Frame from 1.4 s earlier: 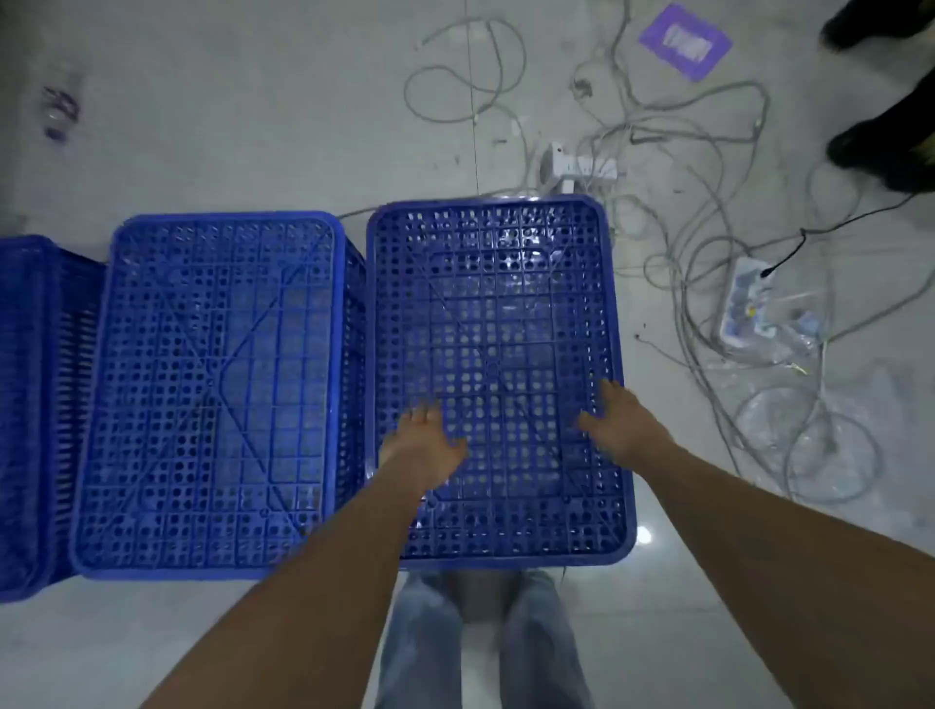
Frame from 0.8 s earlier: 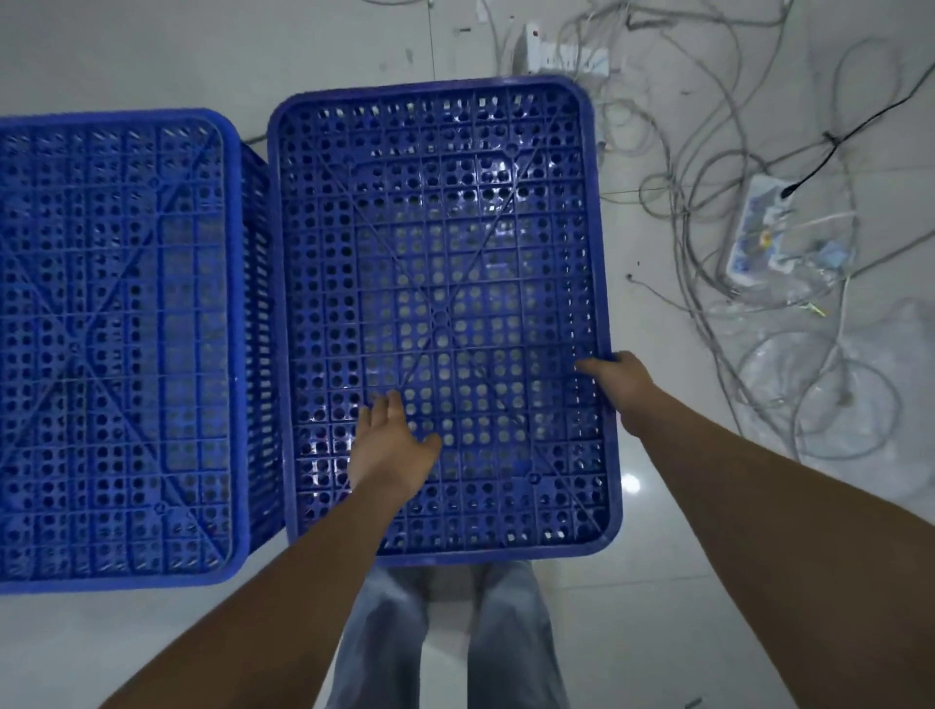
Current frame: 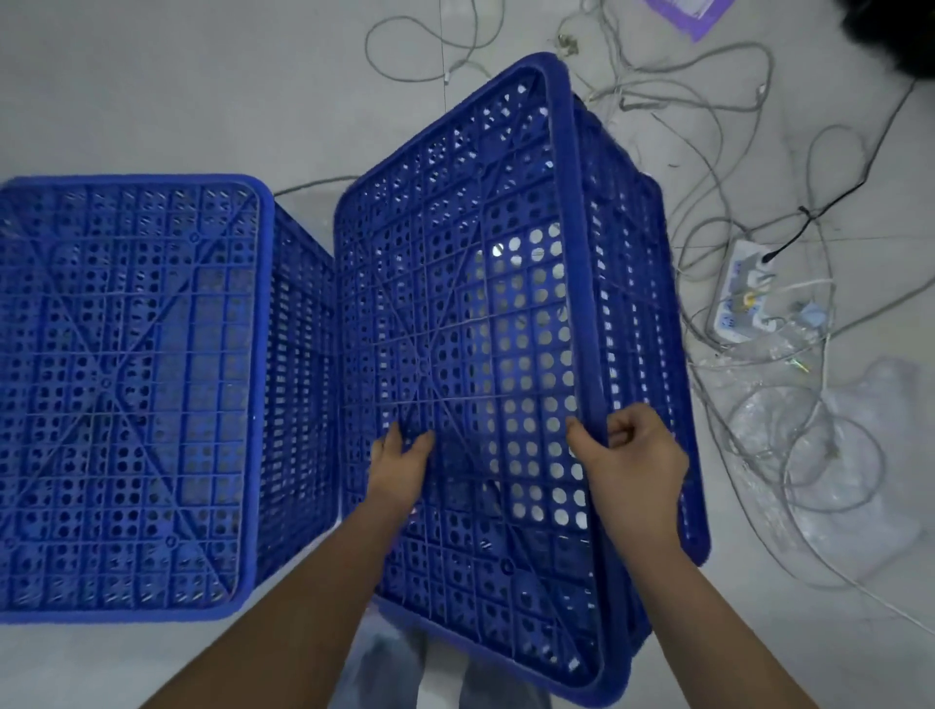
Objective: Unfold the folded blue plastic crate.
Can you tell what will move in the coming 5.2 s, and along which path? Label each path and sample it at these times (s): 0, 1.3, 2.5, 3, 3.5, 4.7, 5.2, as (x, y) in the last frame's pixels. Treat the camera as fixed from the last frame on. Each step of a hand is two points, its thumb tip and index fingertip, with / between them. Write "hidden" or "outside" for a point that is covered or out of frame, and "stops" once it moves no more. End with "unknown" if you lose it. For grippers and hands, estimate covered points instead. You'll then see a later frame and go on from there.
dark blue plastic crate: (504, 373) (503, 386) (536, 420) (554, 424) (521, 416) (577, 375) (583, 382)
left hand: (427, 427)/(391, 416) (381, 423)/(373, 418) (387, 436)/(373, 394) (450, 442)/(417, 392) (554, 426)/(482, 375) (459, 427)/(454, 414) (436, 413)/(457, 365)
right hand: (569, 419)/(606, 444) (603, 377)/(641, 350) (637, 418)/(657, 458) (658, 431)/(683, 472) (513, 468)/(507, 477) (444, 456)/(461, 448) (451, 485)/(470, 472)

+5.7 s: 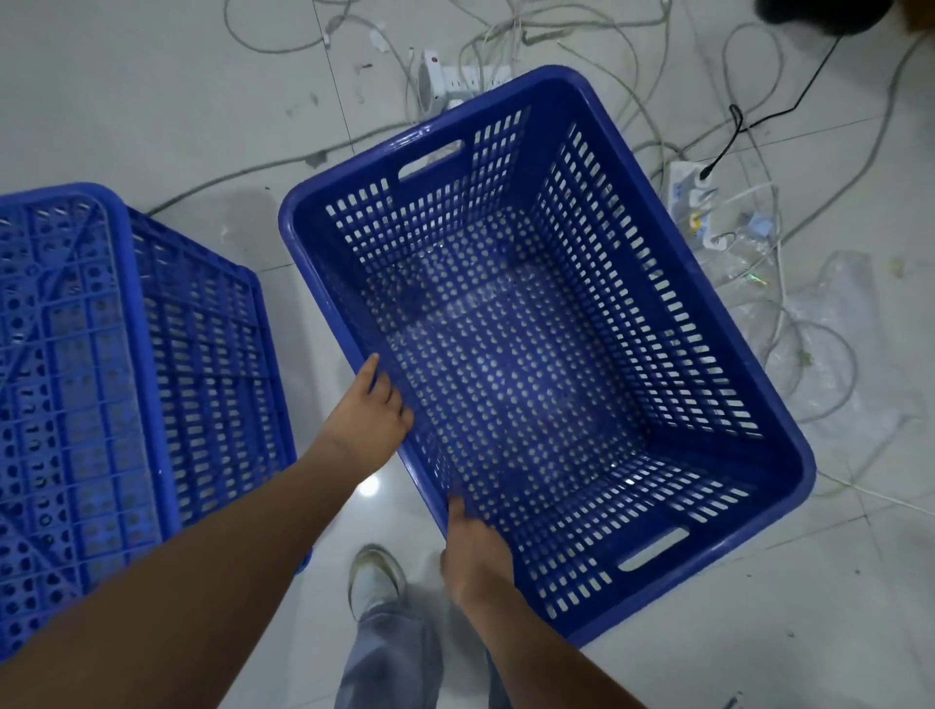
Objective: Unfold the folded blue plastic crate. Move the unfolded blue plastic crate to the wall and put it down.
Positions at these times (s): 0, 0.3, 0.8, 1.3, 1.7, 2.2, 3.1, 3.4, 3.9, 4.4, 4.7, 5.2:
dark blue plastic crate: (538, 351) (525, 361) (484, 344) (468, 364) (467, 372) (469, 374) (479, 377) (480, 377) (482, 424) (457, 437) hidden hidden
left hand: (387, 430)/(400, 389) (396, 453)/(405, 424) (429, 493)/(425, 485) (476, 533)/(475, 521) (500, 540)/(485, 522) (284, 413)/(236, 394) (245, 398)/(201, 400) (245, 408)/(202, 403) (207, 433)/(197, 448) outside unknown
right hand: (454, 539)/(456, 488) (480, 554)/(471, 504) (552, 538)/(524, 500) (619, 518)/(572, 481) (630, 518)/(590, 490) (619, 405)/(611, 398) (680, 330)/(705, 325) (680, 336)/(705, 326) (727, 362)/(752, 369) outside unknown

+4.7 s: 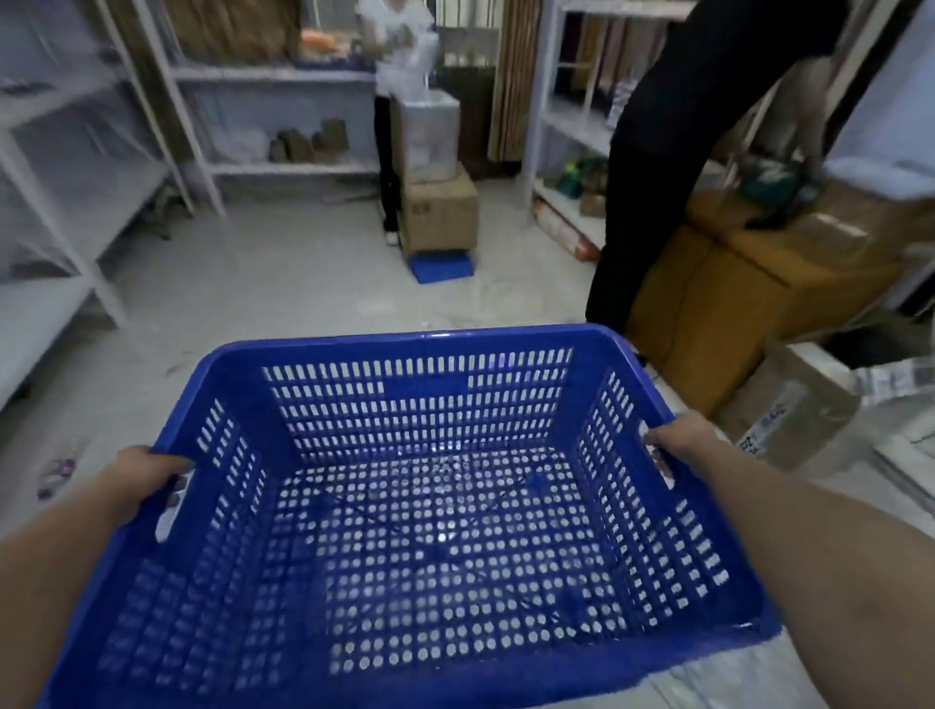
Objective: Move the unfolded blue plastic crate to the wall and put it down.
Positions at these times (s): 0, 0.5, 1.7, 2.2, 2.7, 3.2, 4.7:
dark blue plastic crate: (431, 519) (324, 317) hidden hidden hidden hidden hidden
left hand: (180, 474)/(177, 476) outside unknown
right hand: (651, 446)/(663, 449) (712, 233)/(724, 234) outside unknown

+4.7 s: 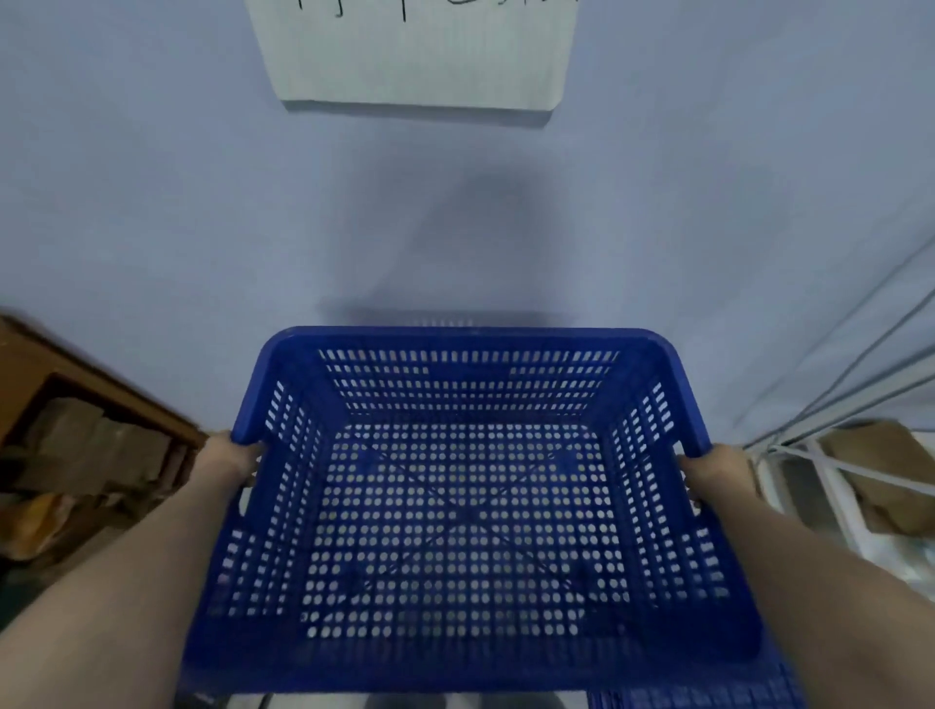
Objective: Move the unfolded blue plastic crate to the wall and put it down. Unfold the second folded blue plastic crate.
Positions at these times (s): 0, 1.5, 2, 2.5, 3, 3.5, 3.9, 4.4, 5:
dark blue plastic crate: (470, 504) (464, 530) (455, 524) (455, 518) (495, 478) stops
left hand: (258, 446)/(246, 447) (351, 490)/(340, 491) (357, 476)/(341, 481) (359, 473)/(338, 472) (416, 446)/(411, 427) (553, 313)/(558, 270) outside unknown
right hand: (672, 454)/(689, 468) (572, 514)/(584, 511) (565, 507)/(578, 502) (566, 497)/(577, 490) (535, 459)/(540, 458) (654, 349)/(686, 307) outside unknown

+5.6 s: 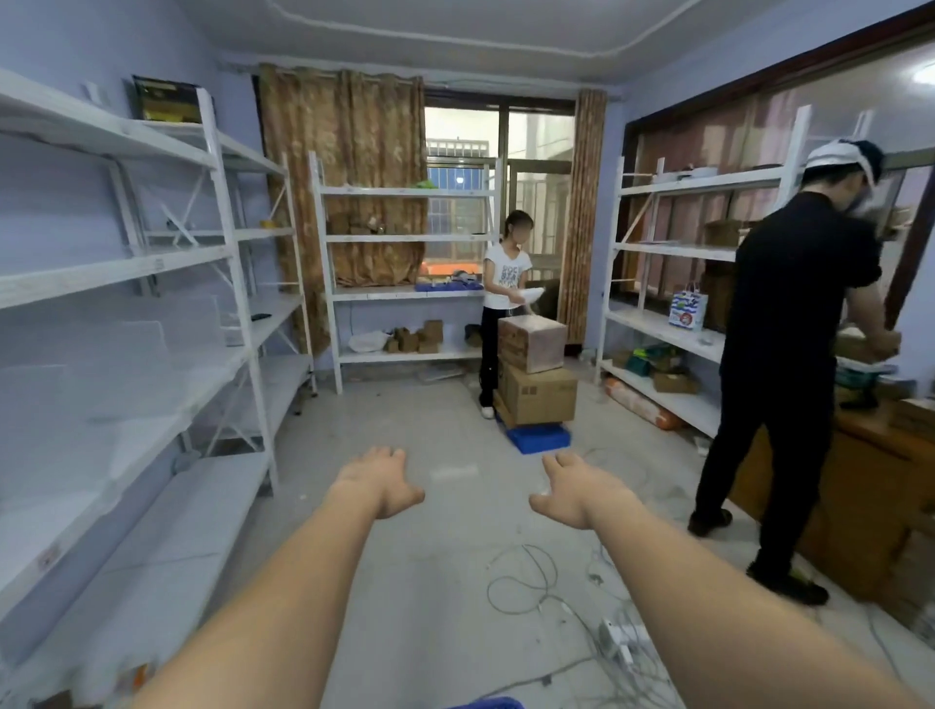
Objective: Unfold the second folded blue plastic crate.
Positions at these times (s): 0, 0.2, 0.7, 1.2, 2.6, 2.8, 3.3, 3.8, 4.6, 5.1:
bright blue plastic crate: (489, 703) (489, 703) (489, 703) (489, 703) outside outside outside outside outside outside
left hand: (422, 485)/(399, 447) (453, 504)/(428, 467) (456, 618)/(428, 581) outside outside outside outside outside outside outside
right hand: (528, 492)/(546, 450) (543, 491)/(557, 459) (537, 622)/(547, 590) outside outside outside outside outside outside outside

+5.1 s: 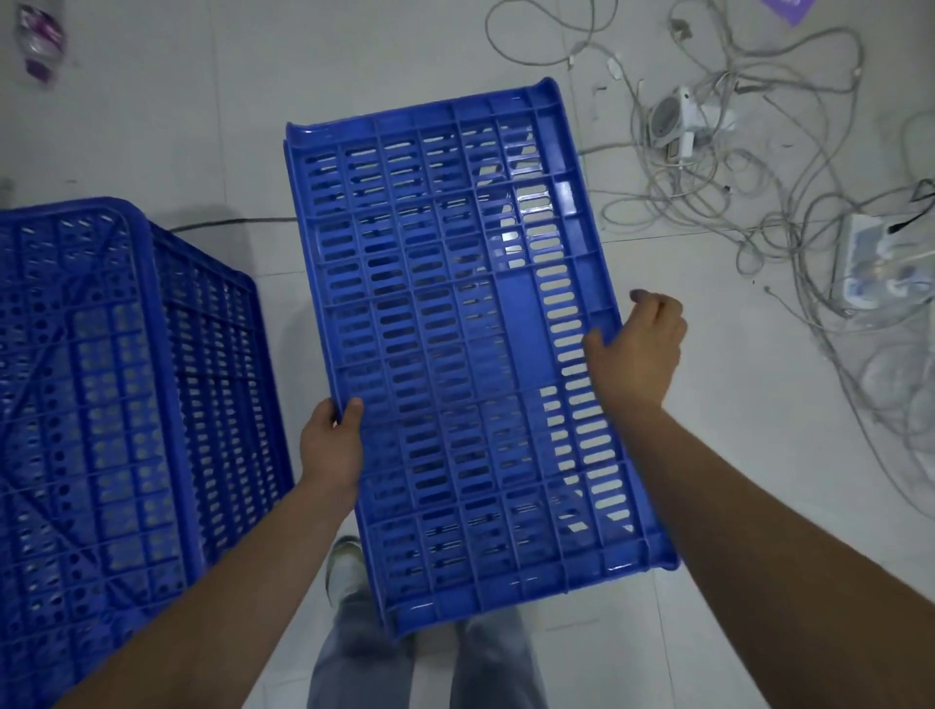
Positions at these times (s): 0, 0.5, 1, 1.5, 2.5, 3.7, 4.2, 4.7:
bright blue plastic crate: (467, 351) (478, 354) (482, 355) (539, 355) (524, 348) (524, 344) (506, 341) (474, 379)
left hand: (355, 394)/(365, 390) (345, 416)/(333, 389) (337, 414)/(321, 384) (526, 347)/(495, 331) (407, 401)/(400, 384) (384, 402)/(394, 369) (410, 456)/(404, 429) (436, 533)/(423, 516)
right hand: (601, 332)/(633, 299) (598, 328)/(591, 355) (604, 340)/(602, 375) (497, 385)/(497, 398) (387, 437)/(402, 431) (460, 532)/(459, 493) (546, 535)/(528, 500) (600, 539)/(575, 505)

